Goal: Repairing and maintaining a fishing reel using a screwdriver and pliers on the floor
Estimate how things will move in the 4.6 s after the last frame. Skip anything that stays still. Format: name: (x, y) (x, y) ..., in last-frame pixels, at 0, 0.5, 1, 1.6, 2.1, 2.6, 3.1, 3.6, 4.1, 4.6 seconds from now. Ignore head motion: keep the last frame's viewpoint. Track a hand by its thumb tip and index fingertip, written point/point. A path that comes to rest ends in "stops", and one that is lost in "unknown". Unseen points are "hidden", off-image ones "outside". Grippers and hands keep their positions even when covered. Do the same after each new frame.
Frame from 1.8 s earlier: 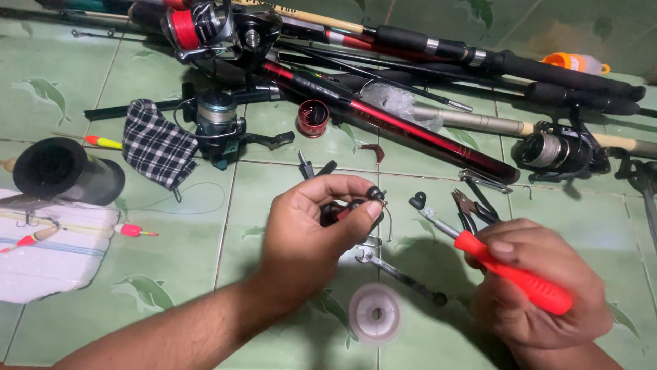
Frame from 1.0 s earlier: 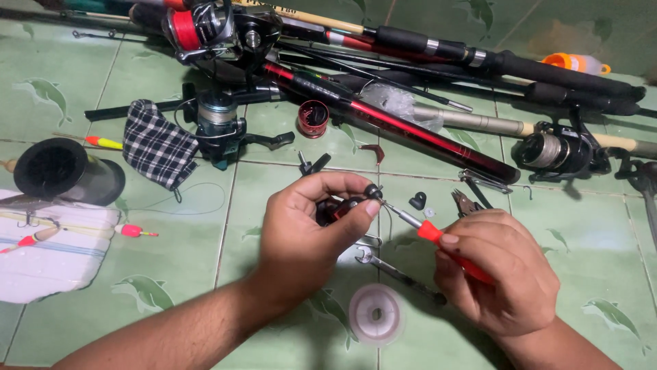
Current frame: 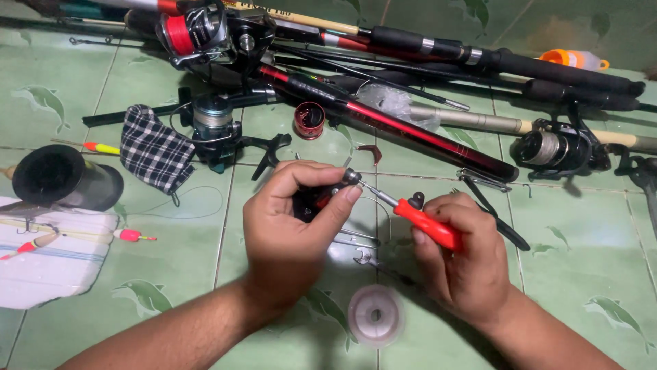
red-handled screwdriver: (413, 215) (420, 224) (426, 226) (423, 227) (420, 233) (414, 224) (411, 227) (416, 237) (407, 236) (419, 244)
black spinning reel body: (312, 202) (316, 209) (320, 219) (317, 218) (317, 220) (316, 217) (320, 221) (320, 226) (320, 226) (329, 230)
curved metal bail wire: (383, 209) (383, 211) (388, 215) (389, 217) (389, 218) (387, 216) (391, 220) (387, 214) (387, 213) (391, 220)
left hand: (350, 200)/(342, 182) (357, 206)/(344, 191) (363, 214)/(345, 202) (363, 213)/(344, 203) (362, 213)/(344, 201) (359, 212)/(345, 198) (361, 216)/(349, 202) (364, 222)/(348, 212) (364, 220)/(351, 211) (376, 231)/(363, 218)
right hand: (416, 233)/(442, 211) (427, 239)/(446, 229) (442, 234)/(435, 232) (424, 250)/(450, 218) (417, 249)/(444, 229) (424, 231)/(423, 235) (426, 217)/(419, 229) (419, 247)/(427, 240) (403, 245)/(421, 245) (413, 259)/(418, 235)

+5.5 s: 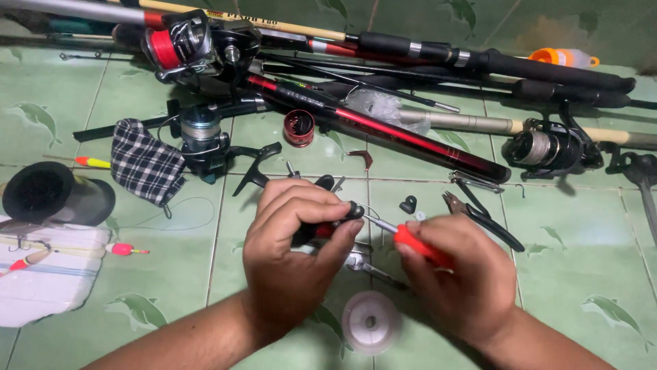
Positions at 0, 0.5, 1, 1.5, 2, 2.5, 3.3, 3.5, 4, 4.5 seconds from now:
red-handled screwdriver: (411, 239) (408, 236) (404, 240) (403, 249) (398, 242) (392, 193) (395, 221) stops
black spinning reel body: (313, 231) (312, 231) (320, 234) (321, 236) (322, 236) (309, 195) (339, 203) (352, 203) (354, 194) (294, 150)
curved metal bail wire: (377, 216) (376, 216) (380, 221) (378, 214) (379, 219) (372, 210) hidden hidden hidden (336, 214)
left hand: (359, 227)/(345, 218) (359, 227)/(344, 219) (364, 230)/(349, 221) (365, 235)/(353, 225) (369, 232)/(355, 222) (343, 195)/(329, 164) (381, 245)/(387, 209) (384, 238)/(372, 197) (352, 226)/(365, 163) (319, 167)/(303, 119)
right hand: (401, 245)/(417, 232) (415, 238)/(408, 231) (412, 232)/(406, 240) (396, 251)/(396, 233) (405, 244)/(382, 246) (397, 205)/(391, 183) (406, 229)/(397, 207) (423, 215)/(410, 196) (425, 207)/(413, 183) (371, 217)/(369, 202)

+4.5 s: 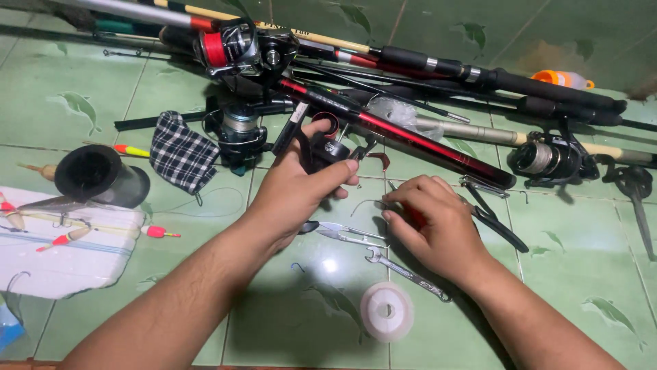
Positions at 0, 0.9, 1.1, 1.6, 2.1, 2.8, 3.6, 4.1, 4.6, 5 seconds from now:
black spinning reel body: (323, 152) (332, 160) (334, 164) (336, 162) (344, 162) (350, 154) (351, 206) (362, 205) (368, 229) (361, 222)
curved metal bail wire: (365, 201) (365, 201) (365, 201) (377, 202) (392, 204) (375, 220) (423, 257) (429, 213) (469, 170) (449, 152)
left hand: (348, 168)/(331, 124) (356, 171)/(341, 142) (358, 174)/(343, 143) (359, 174)/(343, 141) (362, 179)/(343, 140) (354, 172)/(353, 132) (372, 204)/(360, 186) (359, 172)/(361, 176) (375, 197)/(405, 183) (364, 173)/(406, 183)
right hand: (389, 217)/(388, 203) (383, 218)/(383, 207) (382, 216)/(383, 206) (390, 210)/(402, 200) (401, 226)/(386, 204) (396, 241)/(383, 239) (414, 243)/(409, 226) (434, 229)/(431, 219) (450, 209)/(436, 208) (451, 197)/(436, 205)

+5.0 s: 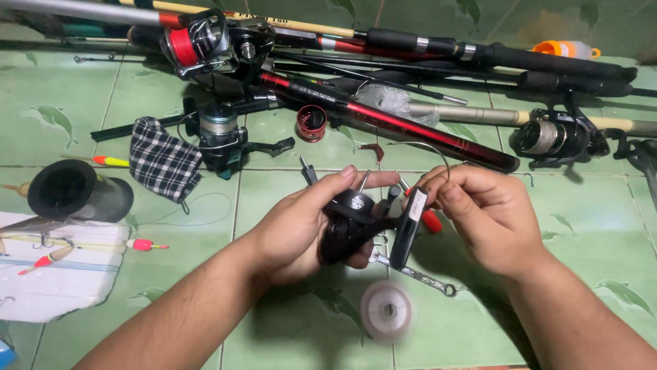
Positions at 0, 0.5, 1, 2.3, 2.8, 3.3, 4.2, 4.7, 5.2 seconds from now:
black spinning reel body: (349, 224) (354, 222) (349, 223) (359, 230) (358, 230) (356, 229) (358, 224) (367, 233) (362, 235)
curved metal bail wire: (431, 148) (431, 138) (440, 127) (456, 125) (456, 125) (456, 127) (449, 137) (449, 138) (440, 146)
left hand: (348, 172)/(396, 180) (338, 155)/(396, 194) (344, 171)/(394, 169) (350, 177)/(400, 170) (350, 176)/(401, 174) (347, 177)/(397, 175) (339, 163)/(403, 189) (353, 178)/(401, 192) (347, 175)/(397, 190)
right hand: (443, 192)/(428, 201) (444, 178)/(428, 195) (452, 174)/(435, 190) (461, 177)/(447, 188) (460, 179)/(447, 189) (447, 178)/(433, 180) (416, 191)/(424, 197) (413, 195)/(419, 196) (428, 190)/(414, 203)

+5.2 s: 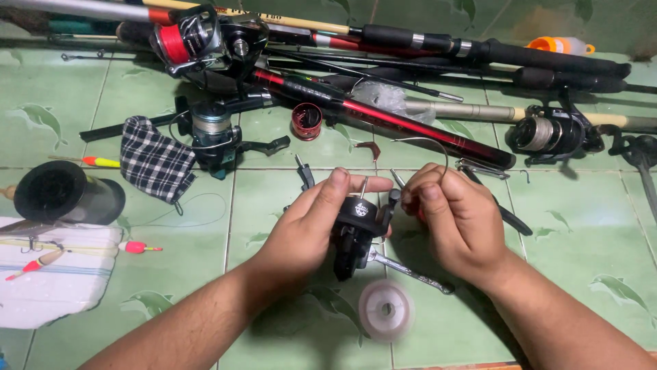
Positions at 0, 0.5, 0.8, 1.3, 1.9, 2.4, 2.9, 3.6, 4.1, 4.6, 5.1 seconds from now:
black spinning reel body: (355, 232) (356, 234) (362, 241) (362, 234) (371, 234) (336, 183) (334, 187) (340, 181) (346, 180) (353, 186) (366, 194)
curved metal bail wire: (433, 142) (415, 152) (381, 176) (371, 205) (384, 226) (370, 155) (357, 146) (330, 136) (353, 140) (358, 138) (368, 149)
small black plastic bail cap: hidden hidden hidden (422, 182) (422, 182) (422, 182) (422, 182) (422, 182) (422, 181) (421, 182) (409, 214)
left hand: (339, 172)/(390, 187) (340, 171)/(388, 203) (348, 185)/(387, 209) (386, 262)/(386, 208) (379, 271)/(382, 171) (364, 208)/(317, 127) (365, 205)/(307, 139) (354, 209)/(317, 135) (371, 218)/(322, 157) (370, 222)/(343, 164) (369, 224)/(343, 180)
right hand: (421, 186)/(408, 200) (417, 194)/(415, 208) (408, 205)/(419, 217) (400, 216)/(408, 218) (405, 208)/(405, 201) (430, 176)/(420, 171) (462, 178)/(442, 160) (432, 196)/(417, 178) (428, 194)/(416, 180) (423, 193)/(417, 178) (406, 227)/(415, 198)

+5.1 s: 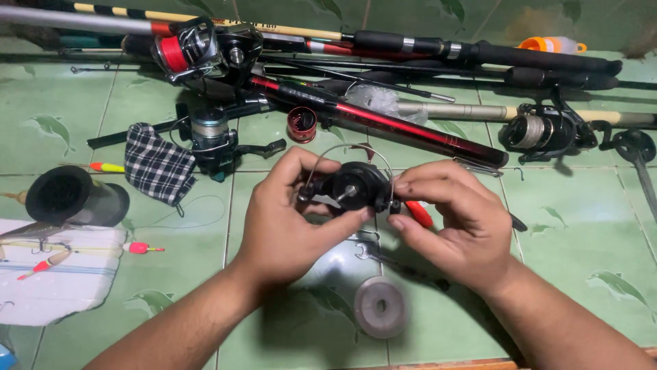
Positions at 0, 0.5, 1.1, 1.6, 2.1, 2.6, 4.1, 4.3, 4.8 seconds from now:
black spinning reel body: (354, 188) (352, 211) (344, 221) (340, 231) (341, 240) (347, 241) (342, 229) stops
curved metal bail wire: (355, 145) (345, 159) (336, 186) (338, 203) (352, 251) (361, 263) (336, 185) (337, 186) (341, 190)
small black plastic bail cap: (395, 207) (397, 212) (393, 220) (397, 220) (399, 220) (401, 224) (393, 219) stops
left hand: (358, 217)/(332, 175) (377, 246)/(341, 196) (373, 242)/(357, 174) (373, 241)/(360, 186) (375, 237)/(368, 202) (377, 239)/(377, 214) (368, 259)/(372, 180) stops
right hand: (396, 220)/(402, 192) (397, 228)/(398, 201) (392, 238)/(395, 209) (396, 246)/(413, 219) (395, 244)/(413, 220) (397, 245)/(418, 227) (394, 244)/(396, 205) (391, 243)/(392, 208) (399, 243)/(395, 218)

